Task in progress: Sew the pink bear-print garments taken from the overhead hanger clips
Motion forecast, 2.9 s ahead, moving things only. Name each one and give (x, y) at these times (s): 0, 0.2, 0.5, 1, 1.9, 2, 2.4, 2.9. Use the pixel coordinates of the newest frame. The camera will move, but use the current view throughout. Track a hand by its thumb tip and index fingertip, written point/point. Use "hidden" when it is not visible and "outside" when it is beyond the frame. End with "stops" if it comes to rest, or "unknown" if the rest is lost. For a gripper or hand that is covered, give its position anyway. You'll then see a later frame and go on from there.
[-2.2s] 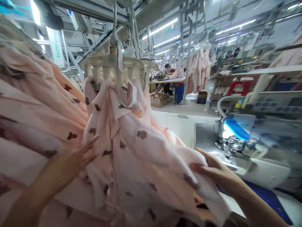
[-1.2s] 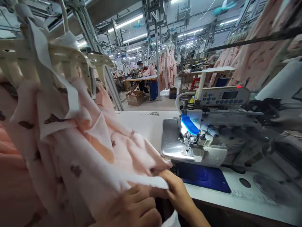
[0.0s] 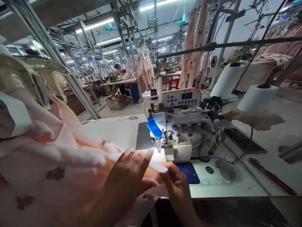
pink bear-print garment: (71, 167) (72, 167) (82, 166) (86, 167) (85, 170) (86, 172) (85, 174) (88, 175)
left hand: (150, 173)/(154, 158) (148, 161)/(147, 169) (152, 149)/(150, 153) (151, 151)/(150, 155) (157, 190)/(163, 183) (158, 197)/(164, 192) (159, 209)/(166, 210) (157, 213)/(165, 210)
right hand: (162, 169)/(158, 174) (162, 171)/(158, 174) (164, 162)/(163, 163) (165, 167)/(159, 159) (158, 186)/(160, 191) (160, 198)/(164, 206) (167, 209)/(169, 220) (175, 207)/(169, 195)

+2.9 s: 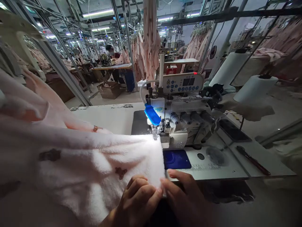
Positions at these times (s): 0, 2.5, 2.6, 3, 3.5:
pink bear-print garment: (78, 164) (23, 174) (23, 182) (85, 156) (85, 156)
pink bear-print garment: hidden hidden hidden outside (4, 193)
left hand: (151, 198)/(159, 194) (113, 138)/(115, 121) (41, 165)/(46, 141) unknown

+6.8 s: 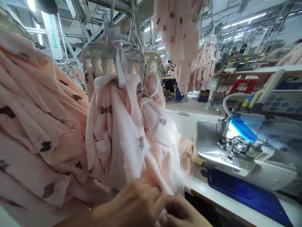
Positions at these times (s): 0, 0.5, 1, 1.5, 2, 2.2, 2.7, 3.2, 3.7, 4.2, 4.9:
pink bear-print garment: (120, 148) (125, 151) (128, 147) (157, 139) (165, 138) (165, 137) (162, 137) (160, 136) (166, 138) (166, 145) (168, 147)
right hand: (160, 221)/(153, 221) (168, 163)/(169, 158) (226, 179)/(220, 185) (246, 175)/(252, 164) (234, 171)/(241, 162) (234, 175)/(232, 165) (232, 161)/(234, 163) (235, 159)/(232, 155) (234, 179)/(237, 172) (233, 200)/(232, 211) (258, 210)/(237, 210)

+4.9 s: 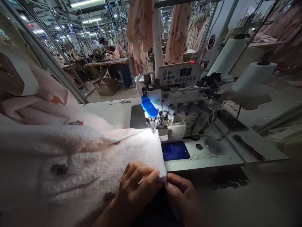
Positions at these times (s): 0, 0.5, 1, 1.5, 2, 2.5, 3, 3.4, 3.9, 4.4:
pink bear-print garment: (78, 170) (72, 168) (43, 173) (35, 175) (41, 171) (45, 173) outside outside outside hidden
left hand: (154, 179)/(158, 175) (155, 158)/(157, 155) (137, 153)/(138, 152) (143, 154)/(142, 143) (143, 148)/(144, 141) (139, 143)/(137, 154) (87, 131)/(85, 142) (77, 132)/(76, 143) (75, 132)/(71, 144) (57, 136)/(53, 149)
right hand: (164, 183)/(157, 188) (157, 147)/(156, 155) (160, 161)/(152, 156) (149, 160)/(146, 165) (150, 158)/(146, 159) (147, 155)/(146, 159) (117, 169)/(120, 165) (126, 159)/(128, 164) (128, 163)/(129, 160) (121, 172)/(125, 165)

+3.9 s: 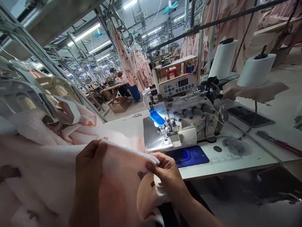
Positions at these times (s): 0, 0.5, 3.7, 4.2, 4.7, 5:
pink bear-print garment: (66, 180) (41, 198) (74, 178) (79, 181) (84, 189) (60, 198)
left hand: (108, 143)/(106, 152) (99, 146)/(96, 156) unknown
right hand: (147, 164)/(148, 163) (142, 171)/(145, 167) (158, 178)/(154, 177) (144, 158)/(148, 160) (141, 168)/(148, 172) (143, 174)/(141, 180)

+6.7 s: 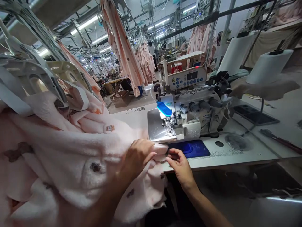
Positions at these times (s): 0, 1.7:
pink bear-print garment: (78, 170) (61, 202)
right hand: (166, 157)/(169, 152) (159, 219)/(161, 220)

